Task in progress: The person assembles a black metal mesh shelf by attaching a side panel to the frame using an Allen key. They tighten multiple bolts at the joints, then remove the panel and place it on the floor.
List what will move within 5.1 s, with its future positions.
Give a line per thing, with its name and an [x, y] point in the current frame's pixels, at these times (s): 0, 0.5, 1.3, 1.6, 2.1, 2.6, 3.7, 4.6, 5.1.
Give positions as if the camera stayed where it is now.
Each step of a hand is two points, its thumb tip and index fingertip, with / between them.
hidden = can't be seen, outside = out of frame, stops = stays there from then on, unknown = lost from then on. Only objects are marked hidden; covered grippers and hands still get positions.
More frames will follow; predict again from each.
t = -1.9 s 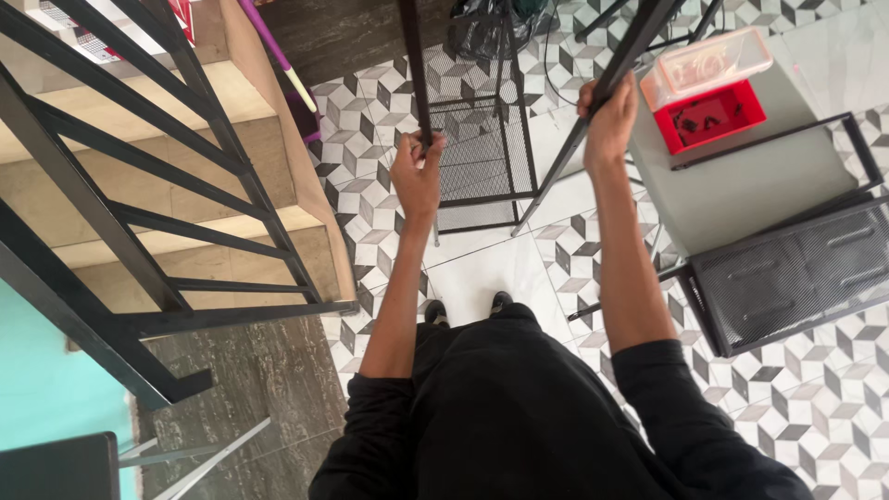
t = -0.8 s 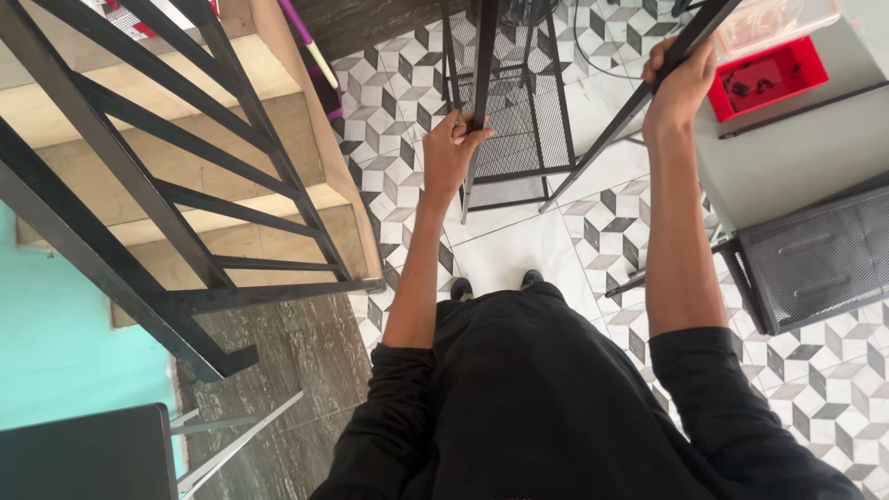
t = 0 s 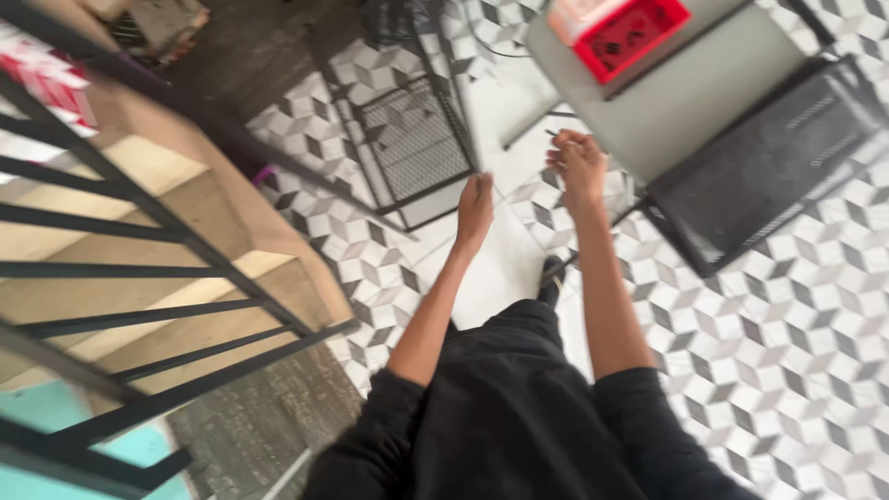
silver Allen key: hidden [564, 165] hidden hidden hidden hidden hidden [439, 253] [439, 259]
left hand: [488, 175]/[492, 193] [563, 152]/[562, 156] [616, 313]/[609, 292] [723, 417]/[705, 412] [353, 378]/[349, 381] [396, 366]/[396, 364] [385, 220]/[380, 198] [425, 208]/[433, 206] [421, 218]/[431, 215]
right hand: [566, 142]/[563, 135] [583, 155]/[576, 155] [532, 167]/[531, 164] [474, 218]/[473, 214] [379, 368]/[368, 360] [389, 393]/[370, 382] [431, 233]/[430, 231] [442, 254]/[443, 256] [439, 260]/[440, 261]

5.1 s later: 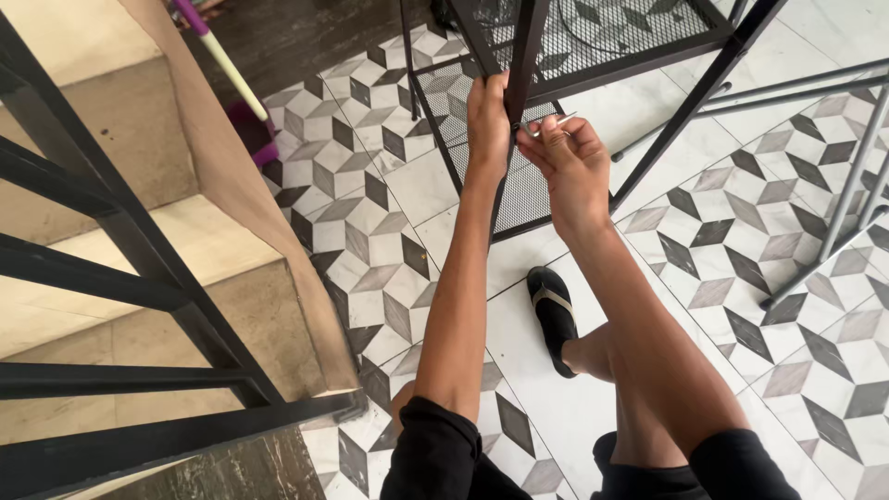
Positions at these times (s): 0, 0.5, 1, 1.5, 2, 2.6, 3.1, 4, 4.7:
silver Allen key: [550, 126] [542, 131] [551, 122] [554, 125] [612, 99] [707, 101] [704, 102] [707, 97] [713, 94]
left hand: [500, 77]/[513, 83] [501, 74]/[512, 81] [507, 72]/[522, 81] [516, 72]/[523, 86] [491, 75]/[503, 81] [398, 92]/[380, 77] [717, 44]/[709, 33] [715, 49]/[700, 47] [711, 46]/[697, 38]
right hand: [552, 125]/[552, 132] [545, 124]/[546, 135] [546, 123]/[545, 130] [548, 122]/[554, 130] [617, 104]/[609, 110] [705, 98]/[696, 112] [706, 99]/[696, 109] [707, 96]/[704, 102] [708, 89]/[694, 99]

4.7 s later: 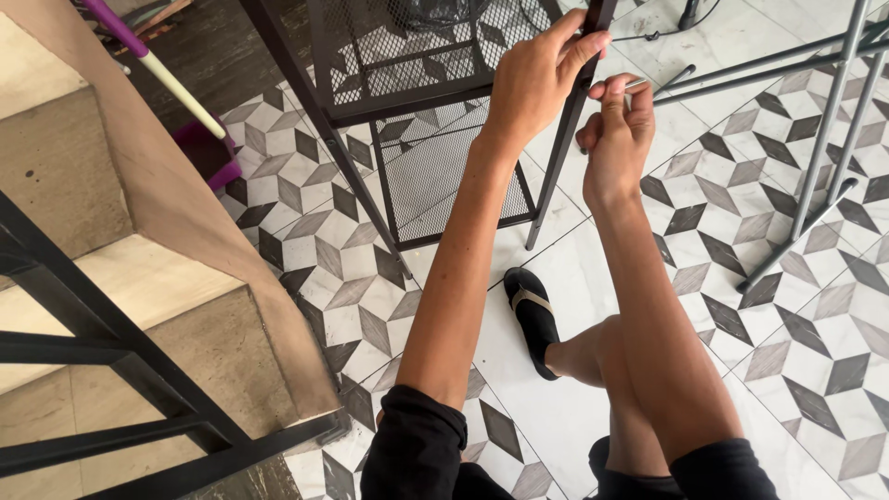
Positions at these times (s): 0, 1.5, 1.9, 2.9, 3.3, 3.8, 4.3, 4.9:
silver Allen key: [625, 86] hidden hidden [592, 105] [595, 105] [583, 113] [571, 121] [594, 105]
right hand: [619, 81]/[609, 93] [584, 86]/[569, 104] [587, 89]/[568, 103] [606, 107]/[601, 131] [618, 83]/[608, 107] [590, 81]/[594, 79] [556, 117]/[577, 117] [615, 111]/[606, 113]

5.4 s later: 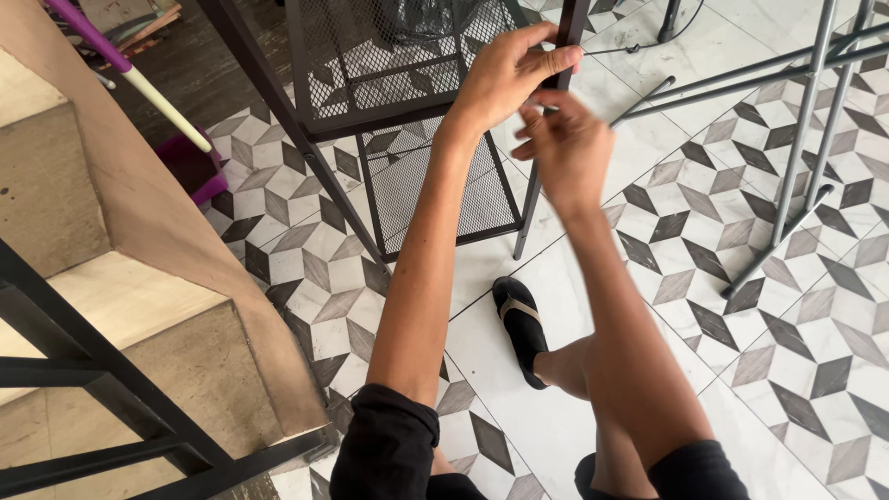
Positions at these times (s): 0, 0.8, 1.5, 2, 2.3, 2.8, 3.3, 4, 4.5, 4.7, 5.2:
silver Allen key: [564, 113] [564, 115] [564, 117] [564, 118] [571, 116] [584, 108] [561, 115] [577, 114] [575, 98] [542, 103] hidden
right hand: [527, 112]/[528, 104] [571, 125]/[570, 120] [551, 119]/[554, 108] [537, 145]/[551, 141] [575, 137]/[579, 130] [607, 79]/[606, 83] [516, 138]/[535, 129] [584, 125]/[584, 118] [586, 93]/[590, 78] [542, 123]/[540, 114] [573, 137]/[566, 141]

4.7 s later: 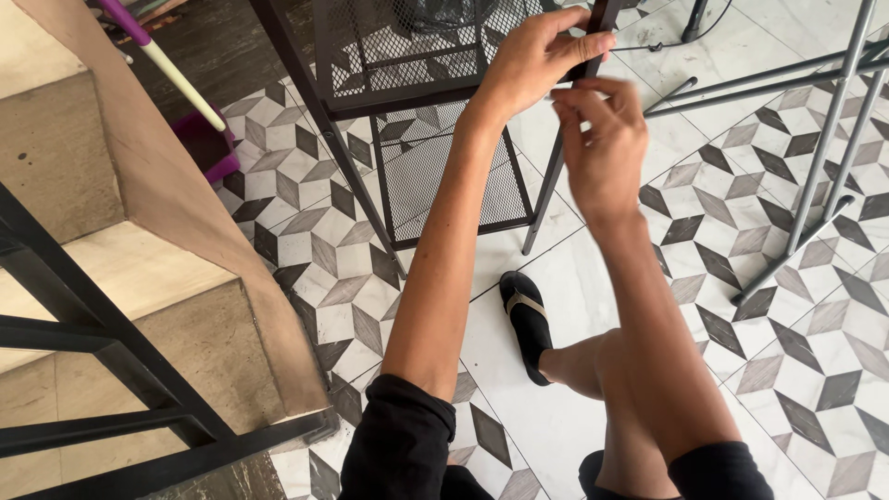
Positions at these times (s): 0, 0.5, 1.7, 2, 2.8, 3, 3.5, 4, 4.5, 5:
silver Allen key: [567, 86] hidden hidden hidden [588, 102] stops
right hand: [565, 107]/[564, 97] [595, 123]/[588, 127] [591, 91]/[580, 114] [587, 104]/[589, 124] [591, 104]/[583, 121] [589, 99]/[580, 120] [594, 88]/[577, 129] [623, 86]/[597, 124] [580, 102]/[586, 128] [601, 99]/[609, 141]

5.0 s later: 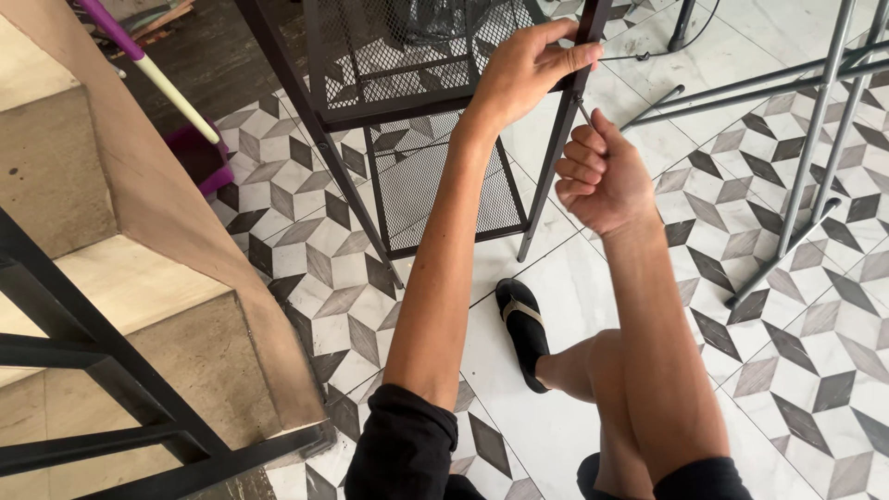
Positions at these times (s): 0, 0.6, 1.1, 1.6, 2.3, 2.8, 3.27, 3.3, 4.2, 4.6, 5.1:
right hand: [598, 107]/[607, 148] [593, 113]/[604, 157] [601, 109]/[595, 156] [577, 108]/[584, 144] [593, 103]/[582, 138] [579, 102]/[567, 129] [609, 101]/[602, 144] [612, 101]/[602, 144] [588, 106]/[572, 151] [574, 109]/[578, 142] [580, 107]/[590, 106]

